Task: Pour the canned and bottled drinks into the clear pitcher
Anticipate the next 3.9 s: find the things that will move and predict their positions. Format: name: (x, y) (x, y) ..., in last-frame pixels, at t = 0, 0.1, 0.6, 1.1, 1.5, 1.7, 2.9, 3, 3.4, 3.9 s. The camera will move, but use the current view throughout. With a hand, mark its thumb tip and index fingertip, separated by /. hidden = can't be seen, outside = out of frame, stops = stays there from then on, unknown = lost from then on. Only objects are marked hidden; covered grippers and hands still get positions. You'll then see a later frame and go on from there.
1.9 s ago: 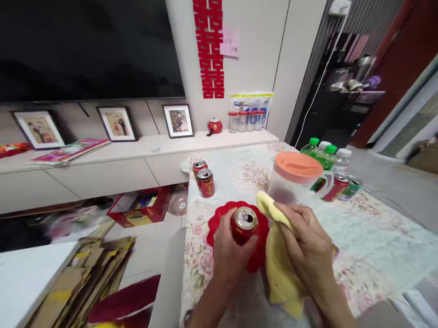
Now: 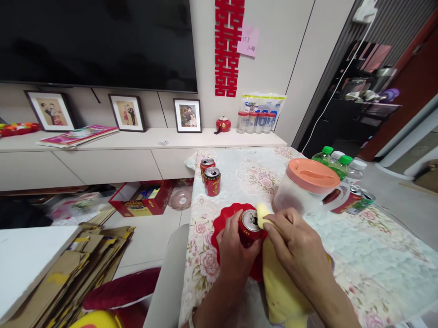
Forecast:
yellow cloth: (282, 278) (279, 278) (285, 277) (280, 278) (281, 278) (282, 275) (271, 281) (271, 282) (279, 275) (279, 272)
right hand: (269, 223)/(265, 231) (265, 227)/(258, 230) (271, 226)/(266, 235) (264, 225)/(262, 233) (270, 225)/(265, 229) (272, 218)/(266, 220) (263, 238)/(254, 234) (260, 241)/(252, 237) (277, 224)/(270, 221) (285, 225)/(272, 217)

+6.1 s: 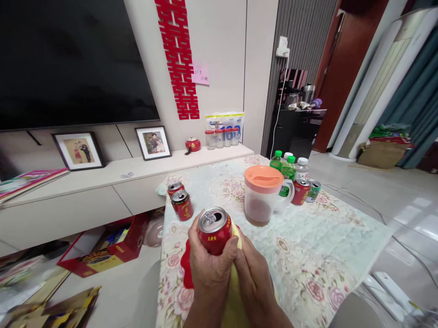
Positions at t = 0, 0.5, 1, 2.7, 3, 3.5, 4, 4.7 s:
red drink can: (215, 232) (225, 239) (224, 237) (221, 246) (221, 245) (231, 250) (226, 249) (219, 248)
yellow cloth: (234, 292) (242, 292) (245, 285) (241, 284) (242, 278) (247, 275) (247, 291) (242, 291)
left hand: (230, 232)/(202, 217) (241, 243)/(214, 220) (236, 243)/(213, 218) (220, 249)/(199, 225) (231, 245)/(202, 226) (242, 258)/(220, 228) unknown
right hand: (233, 247)/(227, 224) (245, 231)/(226, 236) (244, 233)/(229, 240) (244, 240)/(227, 240) (241, 251)/(233, 231) (250, 253)/(240, 223) (242, 236)/(220, 238) (241, 243)/(231, 252)

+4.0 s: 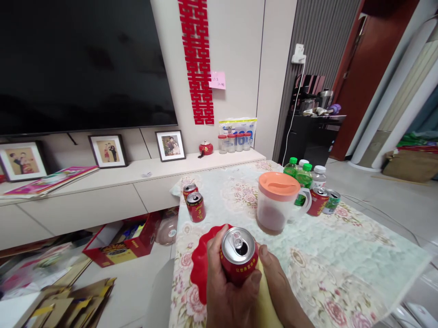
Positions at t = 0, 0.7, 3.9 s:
yellow cloth: (264, 299) (257, 299) (262, 285)
right hand: (258, 242)/(235, 242) (256, 249)/(246, 257) (264, 260)/(250, 237)

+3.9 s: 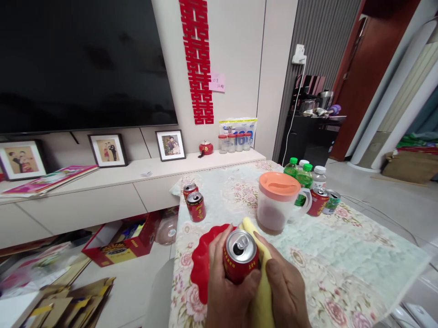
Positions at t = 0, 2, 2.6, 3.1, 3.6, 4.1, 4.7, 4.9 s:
red drink can: (241, 257) (228, 252) (235, 258) (239, 261) (237, 259) (236, 262) (233, 261) (236, 266)
yellow cloth: (263, 284) hidden (258, 299) (261, 303) (263, 307) (262, 308) (262, 305) (265, 310)
left hand: (252, 262)/(228, 230) (245, 251)/(218, 229) (251, 257)/(221, 234) (256, 266)/(222, 233) (257, 262)/(222, 234) (259, 266)/(222, 237) (254, 261)/(220, 237) (259, 269)/(219, 239)

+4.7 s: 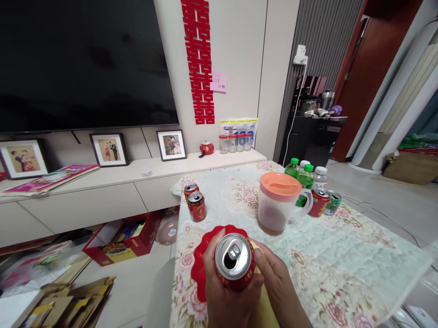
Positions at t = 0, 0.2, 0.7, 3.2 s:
yellow cloth: (264, 305) (267, 310) (260, 304) (275, 289)
left hand: (255, 261)/(221, 237) (261, 270)/(221, 239) (250, 258)/(214, 236) (255, 271)/(220, 239)
right hand: (253, 244)/(240, 240) (254, 243)/(239, 245) (252, 246)/(236, 248) (270, 244)/(256, 240)

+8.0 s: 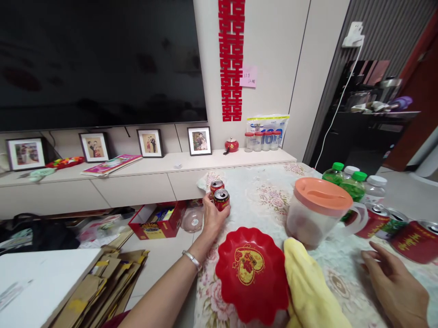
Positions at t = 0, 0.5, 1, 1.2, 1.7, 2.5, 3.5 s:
red drink can with dark rim: (222, 201) (223, 203) (250, 235) (253, 242) (255, 243) stops
left hand: (227, 205)/(212, 193) (230, 206)/(217, 195) (258, 242)/(243, 223) (262, 249)/(246, 230) (260, 250)/(248, 231) stops
right hand: (365, 253)/(368, 243) (362, 254)/(363, 244) (361, 253)/(361, 244) (360, 252)/(361, 245) (355, 237)/(355, 228) (358, 208)/(353, 204) (364, 266)/(364, 253)

